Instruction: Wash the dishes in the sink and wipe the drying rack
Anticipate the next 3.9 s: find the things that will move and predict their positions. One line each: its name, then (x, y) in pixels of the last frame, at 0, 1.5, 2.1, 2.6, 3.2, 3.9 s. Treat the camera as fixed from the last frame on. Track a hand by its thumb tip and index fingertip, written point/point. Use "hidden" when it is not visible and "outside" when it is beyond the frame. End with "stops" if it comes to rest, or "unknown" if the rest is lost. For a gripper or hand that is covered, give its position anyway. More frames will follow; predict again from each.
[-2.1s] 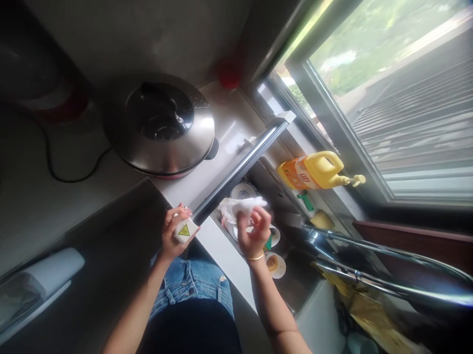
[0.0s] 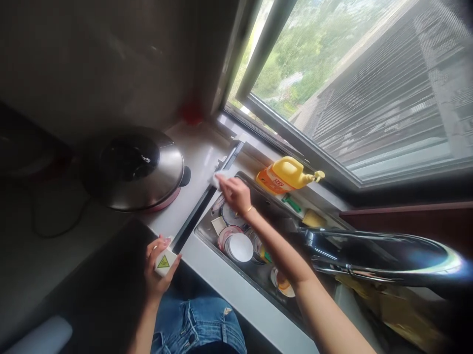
black electric griddle with white ends: (202, 203) (208, 194) (206, 200) (201, 205) (192, 204) (192, 206)
white wiping cloth: (217, 180) (186, 239) (185, 247) (237, 151) (191, 230) (230, 151)
left hand: (178, 253)/(169, 245) (182, 256)/(173, 246) (183, 258)/(178, 248) (182, 261)/(182, 249) stops
right hand: (219, 184)/(215, 177) (181, 253)/(175, 250) (187, 256)/(176, 252) (239, 153)/(236, 152) (195, 237)/(186, 237) (235, 158)/(229, 155)

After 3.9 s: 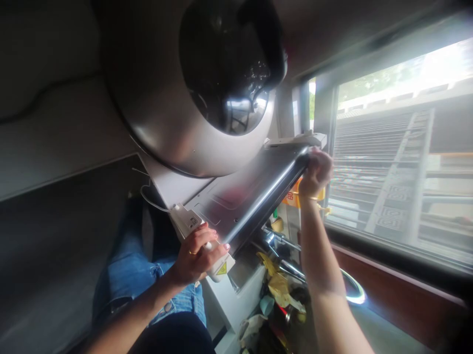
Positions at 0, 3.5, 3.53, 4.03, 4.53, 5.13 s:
black electric griddle with white ends: (248, 197) (232, 211) (229, 213) (230, 217) (255, 203) (266, 191)
white wiping cloth: (314, 150) (238, 223) (238, 226) (270, 233) (270, 203) (278, 189)
left hand: (219, 250)/(228, 249) (217, 256)/(188, 225) (210, 251)/(183, 223) (154, 204)/(159, 212) (219, 241)/(198, 209) (192, 261)/(190, 229)
right hand: (314, 163)/(308, 153) (242, 212)/(236, 213) (242, 216)/(237, 217) (268, 228)/(265, 235) (267, 197)/(261, 205) (273, 184)/(262, 190)

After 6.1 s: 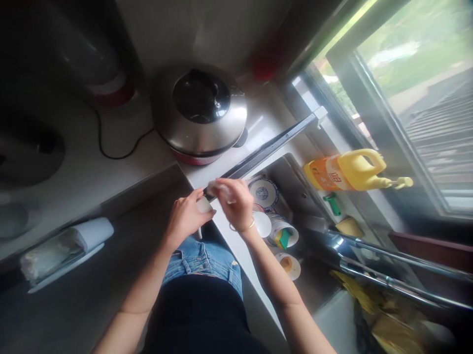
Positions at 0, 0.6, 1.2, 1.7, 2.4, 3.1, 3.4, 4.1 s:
black electric griddle with white ends: (259, 157) (248, 161) (245, 162) (244, 161) (247, 160) (247, 161) (251, 160) (266, 148)
white wiping cloth: (220, 190) (208, 206) (215, 200) (213, 196) (214, 197) (217, 196) (214, 193) (232, 161)
left hand: (211, 210)/(206, 192) (209, 209)/(200, 192) (210, 210)/(202, 190) (210, 208)/(202, 189) (210, 209)/(203, 190) (210, 210)/(203, 190) (212, 208)/(204, 188) (204, 201)/(195, 184)
right hand: (218, 189)/(211, 184) (203, 201)/(199, 198) (211, 207)/(203, 207) (213, 202)/(205, 198) (209, 206)/(200, 203) (214, 200)/(206, 198) (217, 192)/(212, 190) (225, 169)/(217, 165)

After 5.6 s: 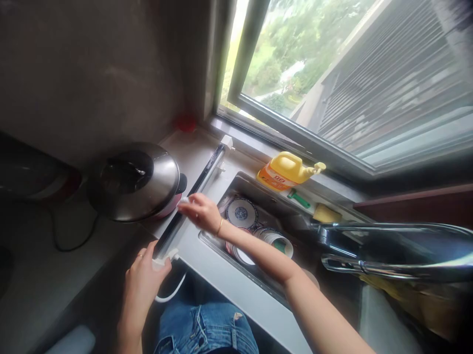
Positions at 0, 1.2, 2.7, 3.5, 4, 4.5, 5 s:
white wiping cloth: (183, 203) (170, 213) (171, 233) (174, 242) (214, 160) stops
left hand: (163, 254)/(158, 243) (161, 254)/(155, 242) (162, 254)/(143, 237) (160, 254)/(143, 235) (160, 251)/(141, 236) (161, 251)/(143, 239) (161, 253)/(142, 240)
right hand: (180, 211)/(178, 208) (167, 218)/(167, 216) (173, 235)/(166, 234) (177, 247)/(170, 249) (214, 164)/(213, 158) stops

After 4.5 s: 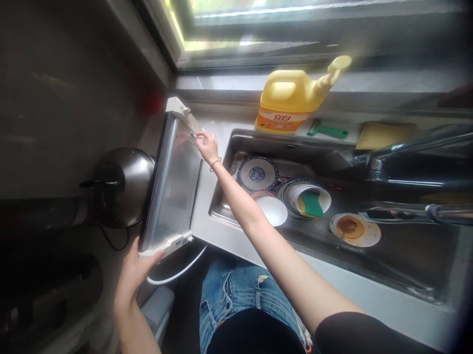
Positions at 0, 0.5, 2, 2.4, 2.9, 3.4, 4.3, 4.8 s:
black electric griddle with white ends: (171, 181) (173, 181) (174, 181) (174, 181) (174, 182) (177, 182) (182, 183) (204, 191)
white wiping cloth: (198, 136) (197, 135) (191, 125) (205, 138) (192, 129) (201, 134) (217, 166) (295, 214)
right hand: (197, 138)/(195, 138) (195, 135)/(196, 136) (189, 133)/(185, 125) (203, 140)/(198, 135) (191, 134)/(186, 128) (202, 137)/(197, 132) (222, 160)/(221, 155) (311, 211)/(307, 202)

